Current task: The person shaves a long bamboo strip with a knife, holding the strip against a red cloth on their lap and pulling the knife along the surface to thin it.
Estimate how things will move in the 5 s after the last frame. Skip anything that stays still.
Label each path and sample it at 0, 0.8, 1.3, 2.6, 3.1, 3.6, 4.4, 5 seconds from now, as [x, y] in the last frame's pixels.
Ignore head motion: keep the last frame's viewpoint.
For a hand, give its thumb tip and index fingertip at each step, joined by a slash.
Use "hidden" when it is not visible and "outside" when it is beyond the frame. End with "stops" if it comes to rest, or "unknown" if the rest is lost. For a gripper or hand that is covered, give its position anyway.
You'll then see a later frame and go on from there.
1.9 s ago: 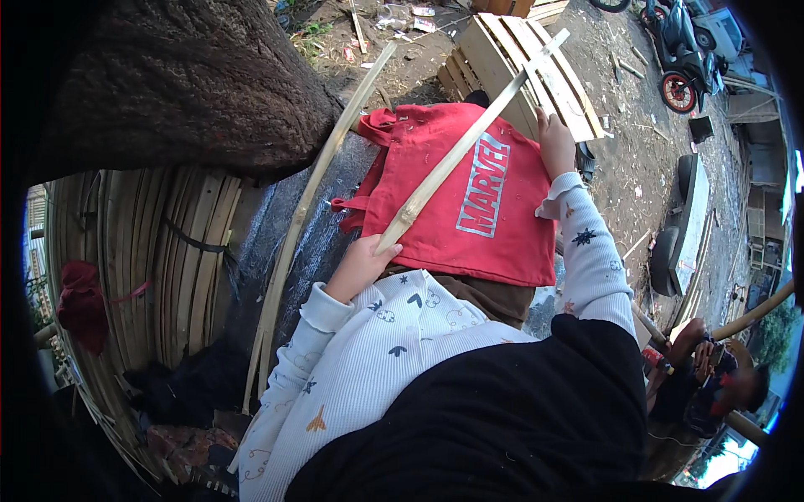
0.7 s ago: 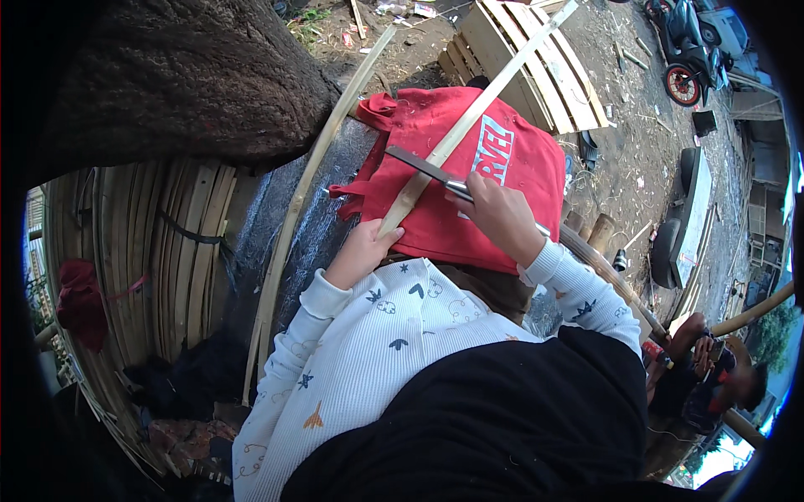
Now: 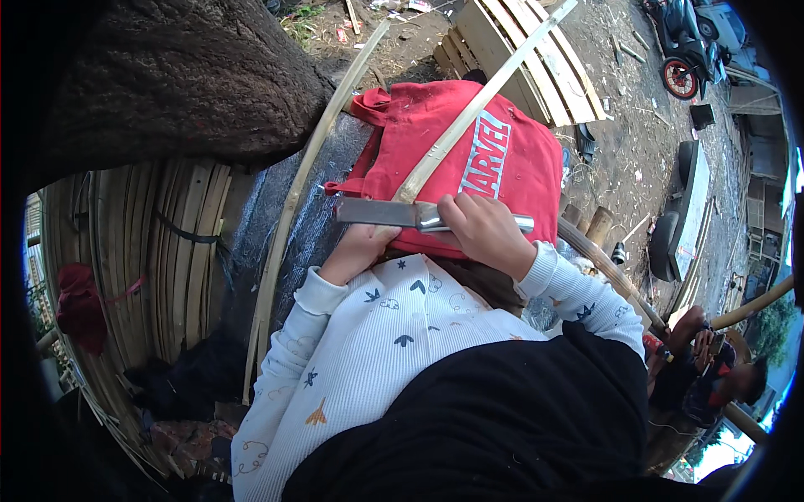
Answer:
long pale bamboo strip: [457, 129] [460, 128] [457, 133] [447, 126] [438, 138] [449, 126] stops
knife with metal handle: [421, 217] [451, 174] [455, 171] [434, 172] [469, 134] [459, 148] [443, 178] [480, 119]
left hand: [402, 226]/[395, 235] [397, 226]/[392, 233] [397, 224]/[389, 234] stops
right hand: [449, 221]/[459, 201] [455, 195]/[473, 185] [453, 190]/[474, 181] [447, 184]/[466, 173] [475, 148]/[492, 145] [464, 160]/[485, 155] [451, 190]/[471, 182] [481, 140]/[499, 138]

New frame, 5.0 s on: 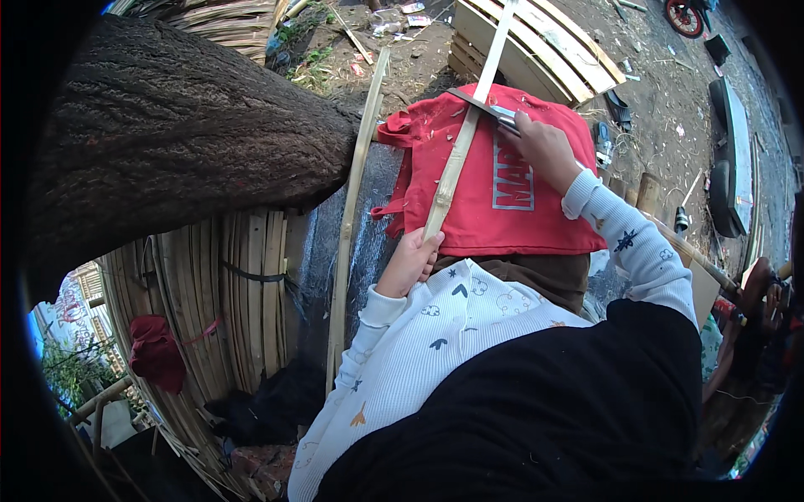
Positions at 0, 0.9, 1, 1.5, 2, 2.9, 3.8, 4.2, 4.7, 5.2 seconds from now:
long pale bamboo strip: [469, 127] [458, 124] [457, 126] [349, 128] [357, 127] [369, 124] [371, 125] [376, 121] [373, 114] [385, 115]
knife with metal handle: [498, 117] [493, 144] [546, 86] [478, 130] [458, 117] [461, 126] [464, 95] [475, 75] [601, 112] [598, 119]
left hand: [441, 231]/[433, 242] [432, 237]/[425, 248] [425, 240]/[420, 250] [365, 239]/[363, 254] [371, 245]/[366, 260] [378, 239]/[378, 253] [380, 238]/[379, 252] [383, 235]/[381, 248] [379, 226]/[375, 238] [382, 225]/[381, 237]
right hand: [504, 137]/[521, 130] [508, 153]/[521, 141] [533, 98]/[551, 104] [487, 134]/[509, 124] [464, 122]/[491, 110] [461, 123]/[489, 108] [465, 101]/[496, 91] [479, 80]/[505, 82] [604, 113]/[604, 136] [602, 123]/[597, 145]

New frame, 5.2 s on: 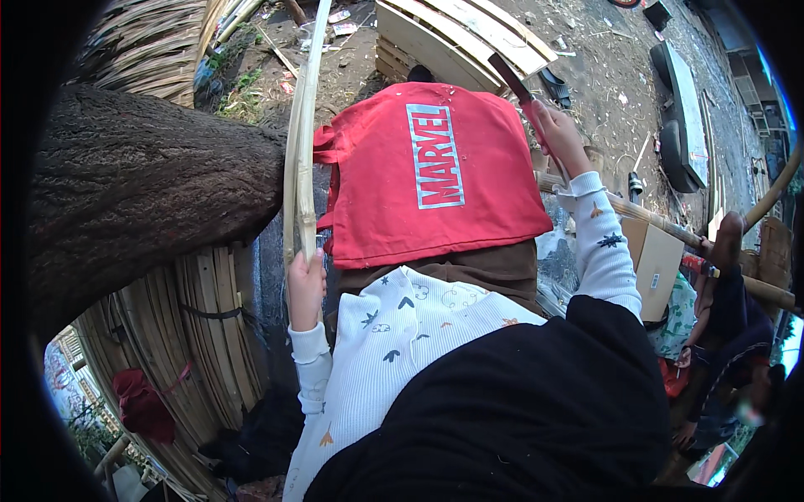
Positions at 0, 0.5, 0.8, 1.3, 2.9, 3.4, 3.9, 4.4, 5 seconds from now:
long pale bamboo strip: [305, 133] [302, 134] [309, 129] [308, 121] [329, 223] [309, 248] [303, 259] [279, 260] [273, 236]
knife with metal handle: [526, 99] [502, 109] [518, 88] [538, 128] [544, 122] [554, 127] [554, 128] [550, 128] [502, 79]
left hand: [319, 245]/[320, 257] [320, 247]/[318, 258] [324, 242]/[324, 255] [314, 216]/[316, 228] [419, 220]/[414, 199] [292, 298]/[264, 262] [285, 297]/[274, 279] [220, 291]/[234, 269] [157, 344]/[196, 343]
right hand: [531, 102]/[529, 125] [510, 110]/[518, 127] [519, 95]/[526, 114] [543, 121]/[530, 144] [548, 124]/[533, 139] [554, 120]/[539, 127] [553, 120]/[539, 128] [553, 122]/[538, 130] [510, 86]/[506, 111]

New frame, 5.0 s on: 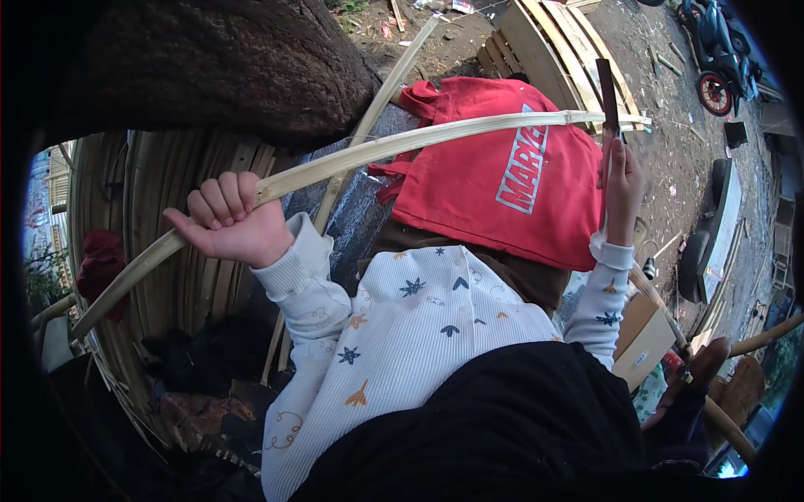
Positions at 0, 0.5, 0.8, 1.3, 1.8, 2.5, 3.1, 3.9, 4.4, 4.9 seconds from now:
long pale bamboo strip: [358, 156] [416, 130] [434, 130] [440, 126] [436, 124] [434, 137] [428, 156] [460, 148] [475, 157] [473, 159]
knife with metal handle: [613, 129] [523, 152] [472, 171] [458, 169] [447, 159] [455, 160] [499, 152] [499, 161] [489, 184] [464, 202]
left hand: [163, 212]/[212, 230] [247, 171]/[296, 200] [290, 161]/[333, 190] [280, 166]/[321, 197] [284, 152]/[319, 188] [311, 159]/[353, 150] [303, 202]/[326, 181] [438, 165]/[411, 163] [439, 182]/[420, 180] [436, 193]/[423, 191]
right hand: [618, 139]/[602, 156] [532, 166]/[533, 177] [487, 180]/[498, 188] [471, 180]/[488, 187] [448, 176]/[479, 184] [459, 175]/[485, 186] [500, 160]/[511, 182] [502, 169]/[516, 184] [485, 195]/[503, 190] [469, 210]/[491, 198]

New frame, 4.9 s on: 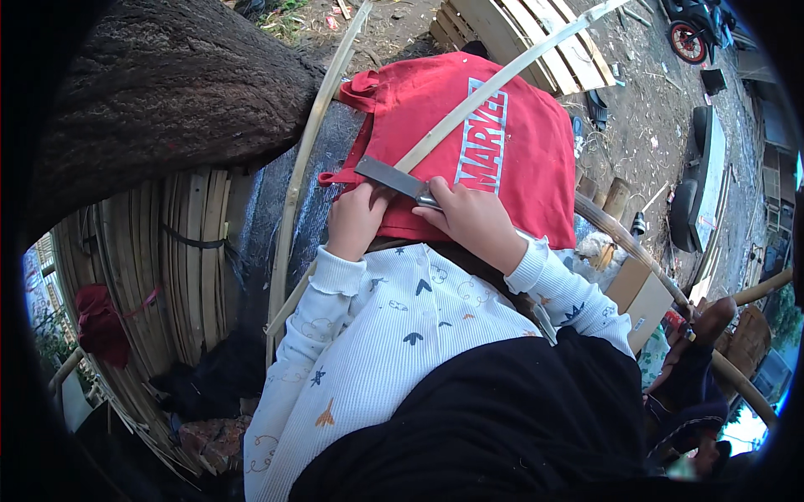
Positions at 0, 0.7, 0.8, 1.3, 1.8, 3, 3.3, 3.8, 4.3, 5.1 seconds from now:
knife with metal handle: [422, 193] [426, 187] [448, 163] [520, 103] [506, 106] [442, 172] [446, 169] [520, 105] [465, 151] [461, 156]
left hand: [393, 187]/[379, 186] [398, 186]/[382, 188] [396, 188]/[381, 193] [399, 186]/[380, 192] [402, 187]/[383, 190] [395, 170]/[392, 185] stops
right hand: [428, 201]/[451, 183] [431, 192]/[457, 176] [441, 179]/[468, 164] [498, 117]/[520, 120] [494, 119]/[515, 121] [436, 187]/[462, 170] [442, 182]/[464, 165] [502, 116]/[524, 119] [459, 163]/[481, 149] [454, 170]/[475, 154]

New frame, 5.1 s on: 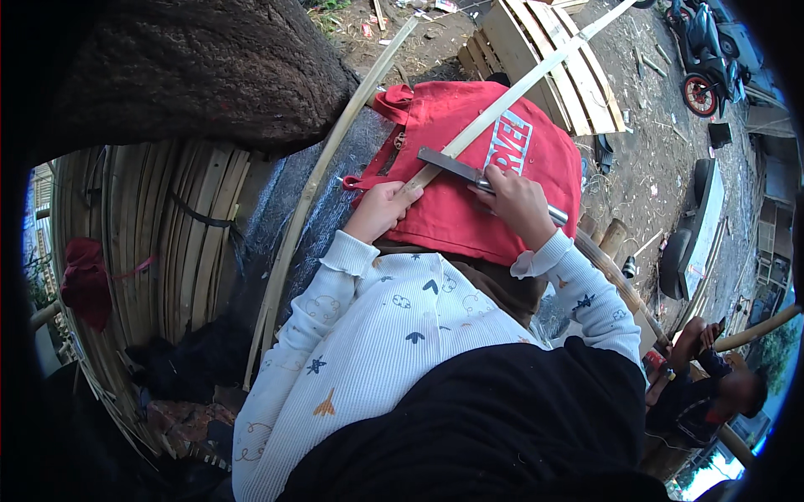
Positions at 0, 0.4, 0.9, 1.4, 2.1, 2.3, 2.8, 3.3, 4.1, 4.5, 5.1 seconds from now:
knife with metal handle: [480, 178] [479, 165] [484, 149] [526, 123] [459, 199] [459, 194] [452, 203] [448, 195] [425, 202] [452, 184] [430, 203]
right hand: [471, 190]/[492, 178] [476, 168]/[499, 162] [479, 155]/[501, 153] [521, 128]/[540, 131] [455, 208]/[481, 197] [456, 204]/[479, 192] [441, 211]/[467, 207] [437, 200]/[463, 198] [424, 210]/[450, 199] [450, 189]/[474, 181] [441, 203]/[463, 187]

